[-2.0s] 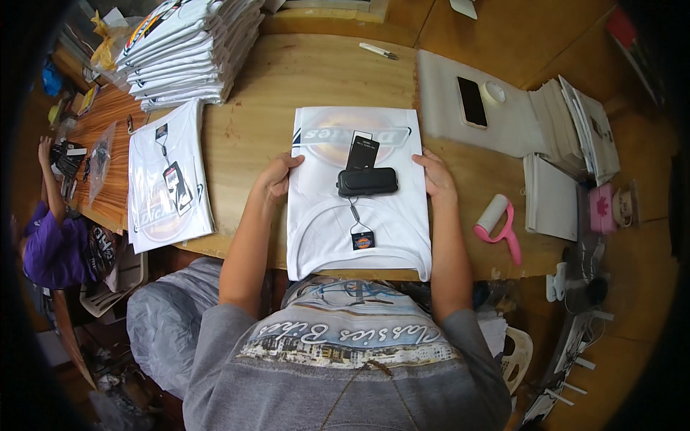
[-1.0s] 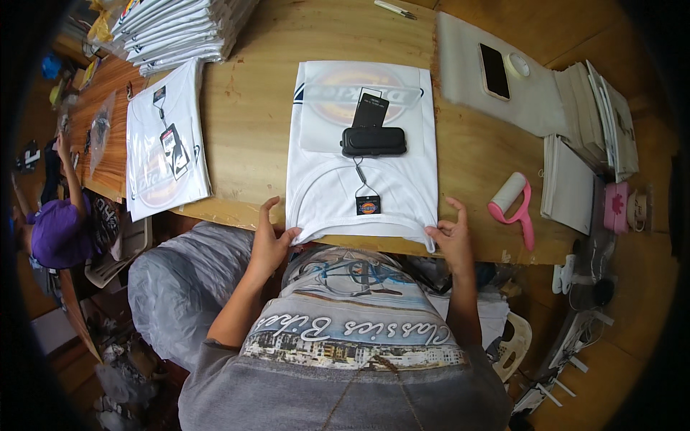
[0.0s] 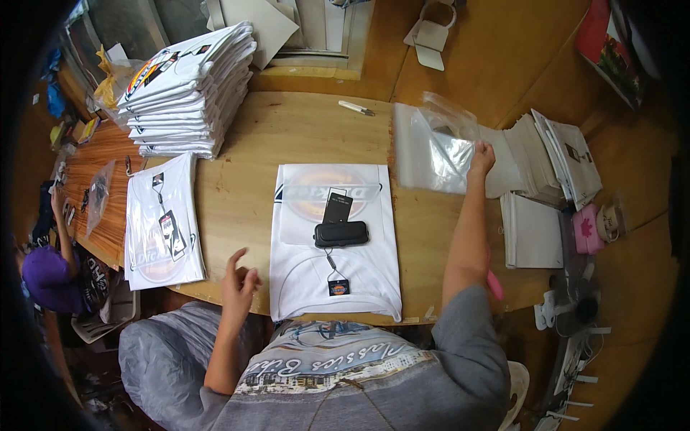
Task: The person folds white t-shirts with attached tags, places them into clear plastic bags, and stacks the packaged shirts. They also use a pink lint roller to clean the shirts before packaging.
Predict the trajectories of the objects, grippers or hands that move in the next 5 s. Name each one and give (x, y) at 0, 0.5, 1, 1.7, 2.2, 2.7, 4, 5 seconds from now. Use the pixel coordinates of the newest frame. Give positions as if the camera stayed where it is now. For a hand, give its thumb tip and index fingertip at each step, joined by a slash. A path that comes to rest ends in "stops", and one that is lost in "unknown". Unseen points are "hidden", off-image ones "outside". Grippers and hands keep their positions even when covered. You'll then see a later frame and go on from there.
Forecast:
black case: (342, 234) (342, 234) (342, 234) (342, 234) (342, 234) (342, 234) (342, 234) (432, 214)
clear plastic bag: (448, 140) (394, 186) (354, 188) (292, 146) (287, 121) (273, 123) (329, 113) (334, 163)
clear plastic bag: hidden hidden hidden (462, 168) (487, 180) stops
left hand: (257, 270)/(250, 250) (369, 170)/(374, 164) (338, 155)/(333, 147) (190, 117)/(174, 103) (268, 155)/(301, 98) (174, 103)/(198, 63) (279, 164)/(277, 163) (275, 213)/(273, 212)
right hand: (475, 141)/(474, 142) (375, 189)/(376, 181) (354, 161)/(360, 139) (512, 157)/(511, 156) (322, 112)/(314, 69) (390, 79)/(357, 79) (389, 168)/(392, 163) (424, 227)/(433, 209)

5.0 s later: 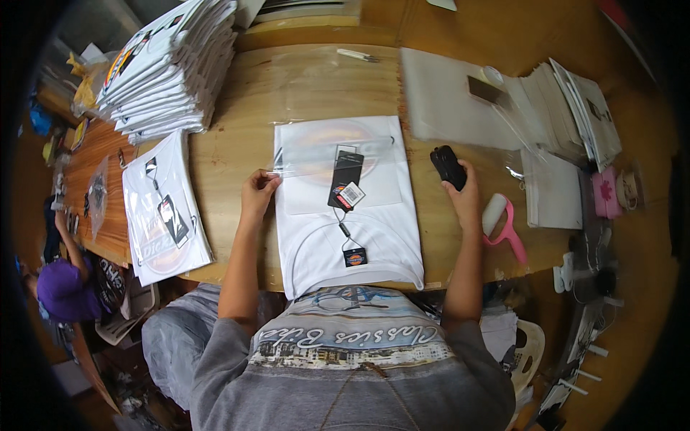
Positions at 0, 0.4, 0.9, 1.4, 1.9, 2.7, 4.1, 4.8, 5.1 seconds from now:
folded white t-shirt with tags: (345, 201) (345, 201) (345, 201) (345, 201) (313, 190) (332, 198) (324, 154) stops
black case: (448, 168) (478, 169) stops
clear plastic bag: (336, 119) (326, 119) (327, 142) (348, 211) (313, 194) (331, 199) (326, 157) (325, 160) (325, 162)
left hand: (277, 180)/(275, 179) (263, 177)/(260, 176) (259, 195)/(259, 192) (285, 299)/(285, 292) (319, 308)/(321, 305) (310, 116)/(323, 88) (299, 229)/(292, 198) (276, 233)/(262, 212) (278, 233)/(265, 210)
right hand: (441, 183)/(449, 163) (397, 158)/(399, 151) (402, 173)/(403, 170) (427, 278)/(427, 273) (423, 219)/(421, 215) (431, 198)/(442, 168) (379, 220)/(371, 201) (291, 256)/(292, 245) (290, 259)/(293, 248)

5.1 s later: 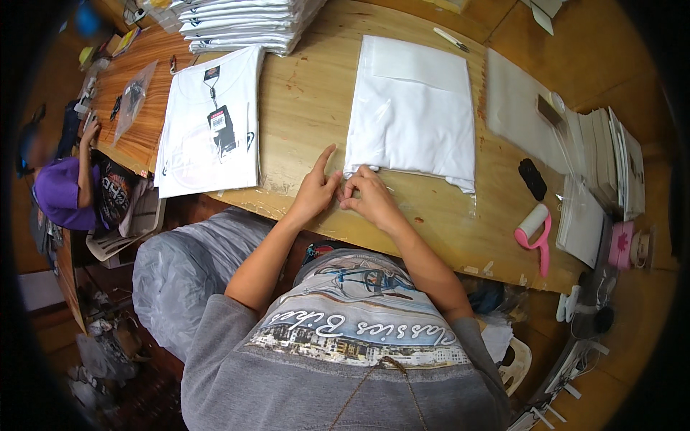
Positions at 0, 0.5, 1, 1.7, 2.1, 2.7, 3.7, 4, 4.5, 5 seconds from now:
folded white t-shirt with tags: (412, 110) (412, 110) (412, 110) (412, 110) (412, 110) (413, 118) (413, 117) (415, 109) (419, 174) (409, 167)
clear plastic bag: (411, 121) (413, 121) (416, 121) (416, 127) (414, 123) (411, 119) (413, 117) (415, 109) (419, 174) (409, 167)
left hand: (341, 175)/(332, 148) (341, 181)/(332, 150) (344, 180)/(335, 163) (332, 196)/(350, 185) (324, 199)/(347, 183) (344, 142)/(337, 151) (349, 180)/(366, 154) (350, 149)/(359, 129) (376, 84)/(353, 75) (424, 135)/(419, 108)
right hand: (344, 205)/(352, 195) (343, 202)/(351, 194) (362, 213)/(369, 209) (489, 224)/(481, 209) (470, 207)/(468, 205) (476, 167)/(476, 168) (432, 194)/(453, 171) (463, 190)/(478, 167) (487, 122)/(500, 107) (430, 130)/(445, 113)

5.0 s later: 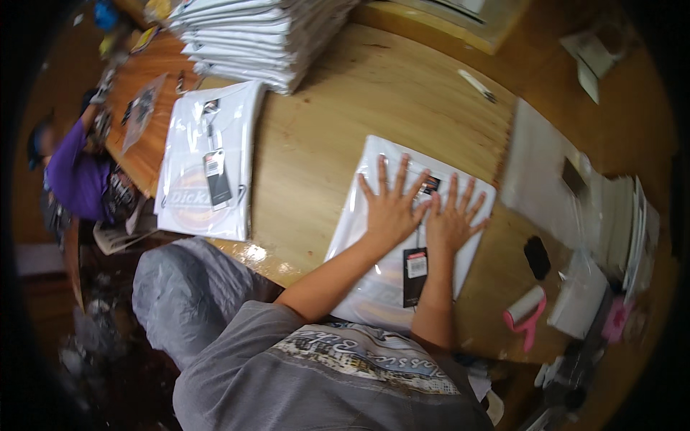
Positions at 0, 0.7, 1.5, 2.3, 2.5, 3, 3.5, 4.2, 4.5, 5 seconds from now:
folded white t-shirt with tags: (404, 237) (401, 226) (208, 161) (190, 137) stops
folded white t-shirt with tags: outside outside outside outside outside outside outside (414, 218) (413, 249) (414, 249)
clear plastic bag: (404, 237) (401, 226) (208, 161) (190, 137) stops
left hand: (427, 203)/(426, 172) (412, 169)/(403, 120) (183, 210)/(167, 219) (227, 22)/outside outside outside outside (324, 286)/(350, 288) (320, 304)/(347, 301) (411, 252)/(415, 216)
right hand: (435, 195)/(456, 176) (462, 195)/(471, 184) (285, 179)/(300, 162) (273, 186)/(271, 150) (332, 166)/(330, 133) outside outside (460, 300)/(475, 280) (447, 329)/(458, 315) (440, 211)/(447, 214)

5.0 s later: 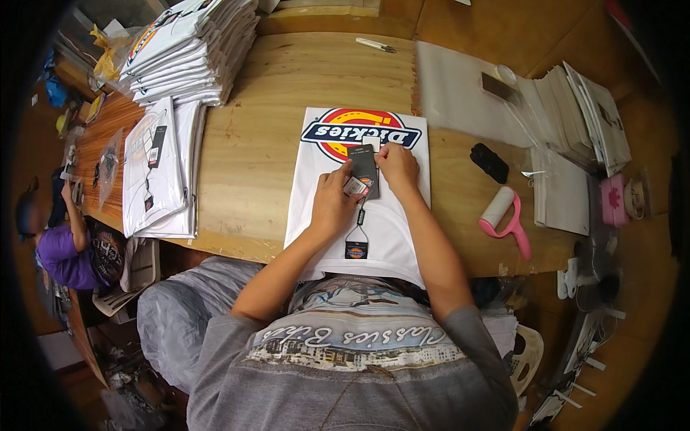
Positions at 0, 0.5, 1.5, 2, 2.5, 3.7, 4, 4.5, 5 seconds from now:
translucent white paper sheet: (561, 194) (561, 194) (563, 192) (566, 193) (569, 200) (364, 131) (365, 135) (362, 123) (362, 124)
left hand: (358, 196)/(346, 161) (365, 191)/(348, 140) (354, 162)/(354, 159) (350, 173)/(346, 160) (350, 169)/(353, 165) (330, 157)/(321, 141) (319, 156)/(307, 137) (314, 141)/(305, 122) (347, 164)/(349, 145)
right hand: (375, 157)/(383, 158) (546, 195)/(549, 197) (550, 194)/(553, 195) (541, 188)/(548, 187) (544, 185)/(549, 184) (402, 203)/(390, 189) (413, 167)/(423, 149) (406, 144)/(413, 127) (496, 166)/(498, 157)

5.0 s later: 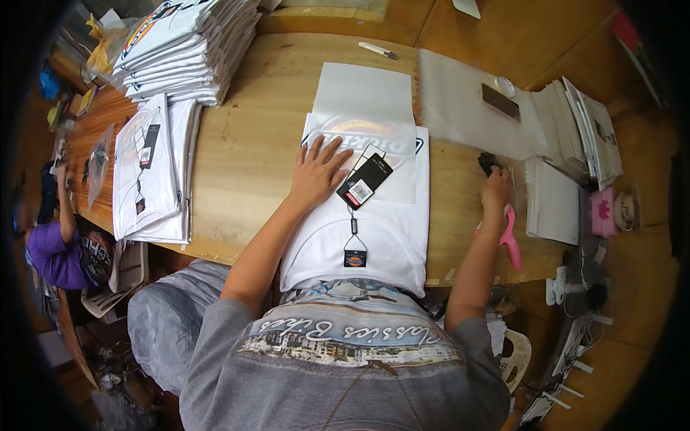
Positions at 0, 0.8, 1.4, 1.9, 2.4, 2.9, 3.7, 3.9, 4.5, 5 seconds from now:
black case: (491, 167) (458, 159) (366, 189) stops
translucent white paper sheet: (364, 131) (364, 131) (364, 118) (365, 131) (366, 144) (357, 153) (353, 151) stops
left hand: (347, 171)/(350, 151) (327, 183)/(341, 152) (353, 134)/(358, 121) (334, 129)/(332, 117) (308, 175)/(317, 167) (295, 186)/(292, 184) (301, 185)/(301, 174) (292, 191)/(273, 167) (280, 260)/(262, 230) (257, 245)/(240, 218)
right hand: (493, 177)/(494, 168) (461, 177)/(457, 144) (374, 136)/(366, 122) (390, 135)/(389, 122) (429, 173)/(410, 171) (419, 193)/(423, 187) (412, 187)/(405, 175) (416, 196)/(423, 179) (435, 236)/(443, 217) (489, 133)/(489, 134)

